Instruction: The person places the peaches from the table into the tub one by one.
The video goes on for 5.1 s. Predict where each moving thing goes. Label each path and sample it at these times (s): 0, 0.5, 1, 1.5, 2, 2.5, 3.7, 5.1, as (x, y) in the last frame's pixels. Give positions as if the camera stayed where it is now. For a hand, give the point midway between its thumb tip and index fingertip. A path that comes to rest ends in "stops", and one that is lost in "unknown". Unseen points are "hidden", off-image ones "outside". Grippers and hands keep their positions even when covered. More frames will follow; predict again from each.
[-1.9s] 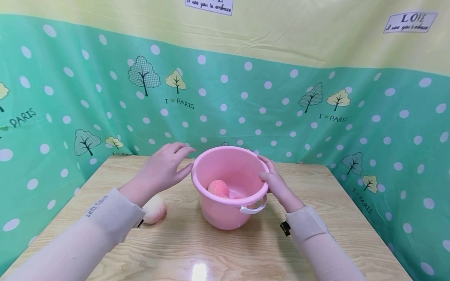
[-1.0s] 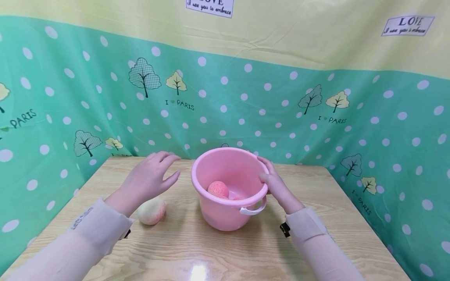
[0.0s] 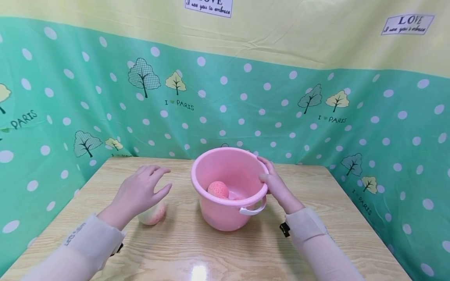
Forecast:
left hand: (165, 180) (162, 186) (158, 193) (156, 195) (159, 200) (159, 203) (158, 206) (159, 206)

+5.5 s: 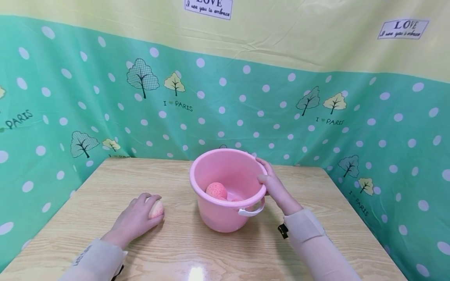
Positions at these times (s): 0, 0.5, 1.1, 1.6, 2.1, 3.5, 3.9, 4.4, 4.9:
pale cream and pink peach: (150, 212) (149, 212) (152, 209) (153, 205) (154, 201) (158, 192) (157, 189) (157, 186) (160, 181)
left hand: (157, 208) (155, 209) (158, 205) (159, 202) (161, 199) (164, 190) (163, 187) (164, 185) (166, 180)

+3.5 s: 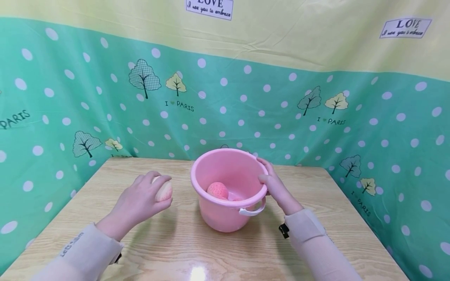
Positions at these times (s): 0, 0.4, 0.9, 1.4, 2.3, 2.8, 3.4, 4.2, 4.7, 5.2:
pale cream and pink peach: (159, 191) (158, 188) (159, 185) (162, 181) (167, 171) (174, 164) (184, 161) (193, 162) (197, 163) (203, 162)
left hand: (165, 190) (165, 187) (165, 184) (167, 179) (173, 170) (179, 163) (190, 160) (200, 161) (203, 163) (210, 162)

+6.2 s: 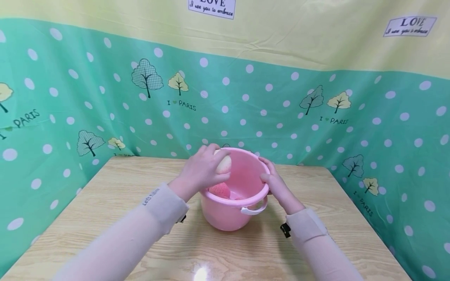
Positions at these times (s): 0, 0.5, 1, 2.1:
pale cream and pink peach: (219, 164) (225, 166) (230, 169) (231, 184)
left hand: (226, 163) (232, 167) (236, 169) (240, 168)

